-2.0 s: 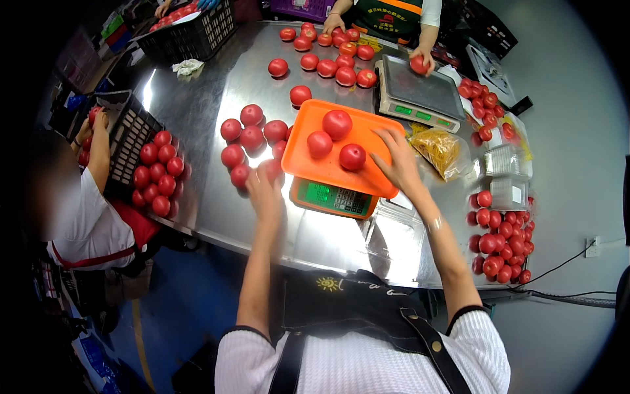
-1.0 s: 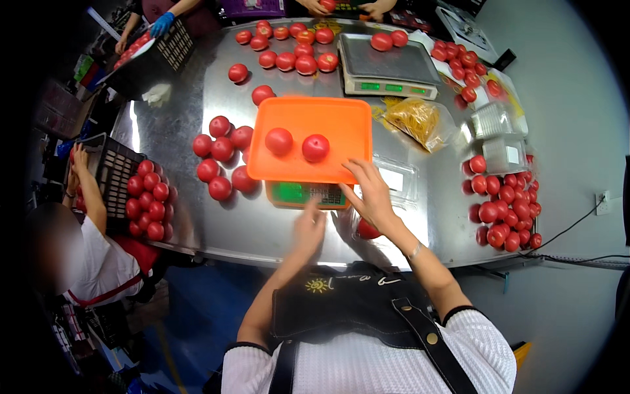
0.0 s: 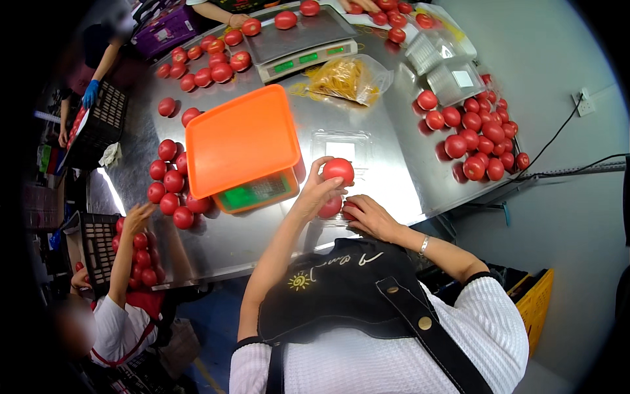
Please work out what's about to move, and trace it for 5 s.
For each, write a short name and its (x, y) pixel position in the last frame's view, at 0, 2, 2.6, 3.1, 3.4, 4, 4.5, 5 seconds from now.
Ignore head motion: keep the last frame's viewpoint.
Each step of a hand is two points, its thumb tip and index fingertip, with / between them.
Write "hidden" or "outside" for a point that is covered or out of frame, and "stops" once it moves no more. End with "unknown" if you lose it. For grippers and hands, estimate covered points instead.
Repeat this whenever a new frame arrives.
clear plastic clamshell box: (343, 179) (354, 181) (386, 178) (366, 176) (374, 188) outside outside outside
left hand: (342, 178)/(334, 159) (317, 181)/(317, 172) (357, 161)/(351, 158) (345, 189)/(328, 172) (361, 182)/(345, 170) outside outside outside
right hand: (353, 224)/(347, 209) (365, 92)/(368, 93) (369, 154)/(370, 161) (376, 140)/(371, 138) (389, 153)/(377, 167) (282, 266)/(290, 260) (311, 271)/(310, 267) (299, 268)/(300, 263)

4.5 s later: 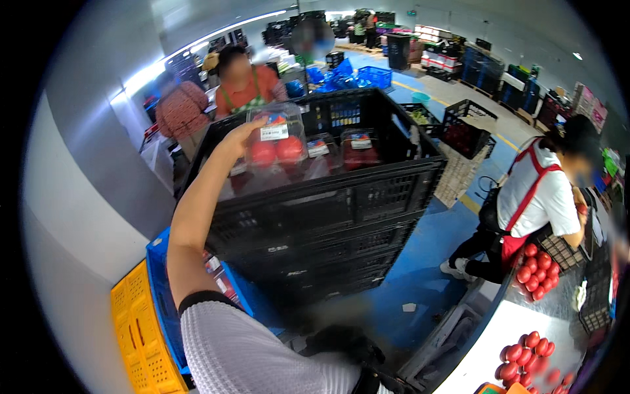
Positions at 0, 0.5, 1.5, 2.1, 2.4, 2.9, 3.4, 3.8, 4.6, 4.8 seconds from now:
clear plastic clamshell box: (275, 140) (233, 197) hidden hidden hidden hidden hidden hidden hidden hidden
red tomato: hidden hidden hidden hidden (529, 344) (529, 344) (521, 336) (536, 343) outside outside
left hand: (268, 117)/(276, 124) (228, 195)/(228, 201) (399, 144)/(399, 132) (448, 384)/(447, 380) (445, 384)/(441, 379) (443, 382)/(442, 378) (514, 343)/(527, 329) (529, 350)/(535, 341) (520, 373)/(536, 360) (520, 348)/(537, 341)
right hand: (396, 371)/(396, 371) (403, 360)/(402, 362) outside/(417, 392) unknown

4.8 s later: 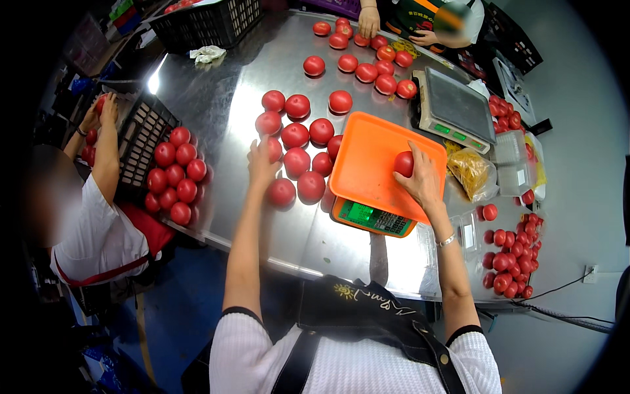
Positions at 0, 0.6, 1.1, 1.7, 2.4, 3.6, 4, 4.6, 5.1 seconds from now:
red tomato: (406, 164) (403, 162) (403, 162) (403, 162) (403, 162) (435, 272) (434, 274) (435, 275) (435, 282)
red tomato: (271, 150) (370, 159) (374, 167) (370, 152) (370, 152) (370, 152) (370, 152) (410, 183) (427, 251)
red tomato: (282, 192) (282, 192) (286, 193) (385, 197) (392, 192) (418, 260) (410, 258) hidden hidden
left hand: (278, 161)/(266, 135) (358, 144)/(375, 155) (297, 176)/(285, 154) (385, 214)/(388, 179) (325, 187)/(319, 159) (417, 272)/(429, 254) (422, 282)/(433, 266) (423, 283)/(438, 265) (424, 288)/(440, 276)
right hand: (400, 174)/(412, 144) (379, 177)/(392, 145) (372, 181)/(384, 151) (411, 256)/(418, 245) (426, 266)/(429, 253) (427, 281)/(438, 259) (431, 287)/(436, 254) (420, 206)/(418, 182) (439, 264)/(444, 252)

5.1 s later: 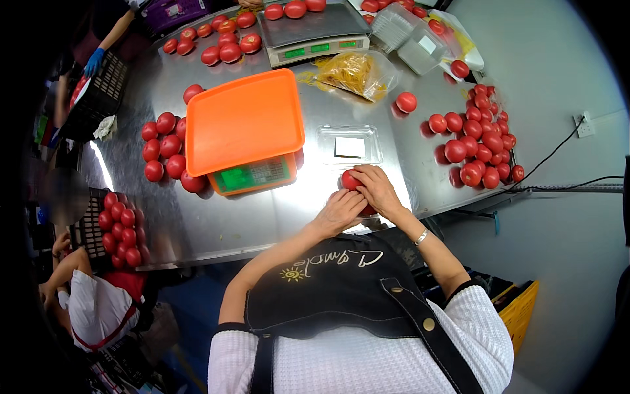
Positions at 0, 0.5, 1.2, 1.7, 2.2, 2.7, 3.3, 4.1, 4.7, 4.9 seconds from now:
clear plastic clamshell box: (351, 169) (357, 197) (346, 193) (368, 169) (368, 169) (367, 169) (350, 194) outside outside outside
left hand: (360, 221)/(368, 200) (311, 194)/(316, 195) (307, 213)/(306, 199) (328, 171)/(325, 160) (352, 139)/(337, 124) (342, 177)/(329, 175) (328, 189)/(324, 171) unknown
right hand: (360, 187)/(355, 172) (383, 185)/(377, 176) (386, 140)/(385, 143) (375, 85)/(379, 83) (386, 86)/(386, 88) (391, 140)/(388, 137) (361, 154)/(347, 160) (292, 266)/(292, 263) (286, 282)/(288, 280) (289, 275)/(290, 273)

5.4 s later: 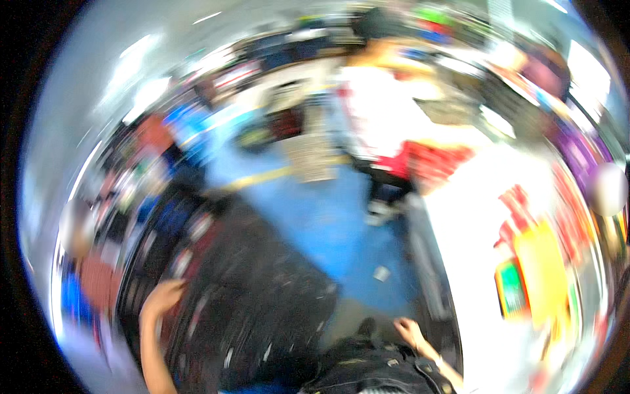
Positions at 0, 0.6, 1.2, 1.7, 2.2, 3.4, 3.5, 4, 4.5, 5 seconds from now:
clear plastic clamshell box: hidden hidden (582, 340) (534, 344) (524, 339) (526, 344) stops
red tomato: hidden hidden hidden hidden hidden (508, 199) (514, 204) (539, 242) stops
small red tomato: hidden hidden hidden hidden hidden (532, 202) (537, 203) (540, 266) stops
left hand: (181, 291)/(183, 281) (458, 306)/(458, 303) (461, 314)/(460, 308) (460, 315)/(458, 312) (483, 207)/(477, 188) (511, 212)/(509, 193) (516, 218)/(516, 197) (532, 230)/(535, 218) (506, 219)/(514, 203) (489, 204)/(488, 191)
right hand: (395, 324)/(394, 323) (572, 341)/(574, 341) (588, 335)/(587, 337) (524, 372)/(527, 364) (532, 344)/(538, 333) (525, 212)/(535, 204) (530, 212)/(541, 205) (532, 271)/(547, 267) (530, 287)/(545, 285) (520, 319)/(531, 313)

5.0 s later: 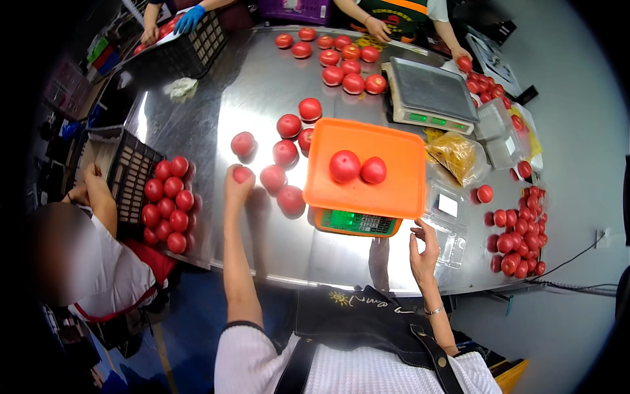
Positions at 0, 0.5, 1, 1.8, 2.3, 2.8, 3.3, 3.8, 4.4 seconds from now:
red tomato: (345, 165) (345, 165) (345, 165) (345, 165) (345, 165) (345, 165) (345, 165) (345, 165) (383, 164)
small red tomato: (373, 170) (373, 170) (373, 170) (406, 212) (374, 245) (348, 255) (384, 177) stops
red tomato: (241, 174) (359, 188) stops
red tomato: (290, 200) (290, 200) (290, 200) (285, 192) (327, 179) (325, 180) (310, 178) (260, 211) (319, 154)
left hand: (257, 178)/(243, 166) (348, 196)/(323, 169) (246, 223)/(222, 216) (298, 194)/(272, 176) (338, 189)/(318, 160) (329, 253)/(319, 237) (320, 187)/(302, 161) (272, 215)/(250, 199) (331, 161)/(309, 137)
right hand: (413, 235)/(418, 219) (423, 246)/(425, 234) (422, 220)/(424, 208) (397, 223)/(407, 198) (370, 257)/(375, 232) (349, 262)/(352, 238) (396, 190)/(410, 164) (405, 178)/(410, 161) (371, 170)/(378, 144)

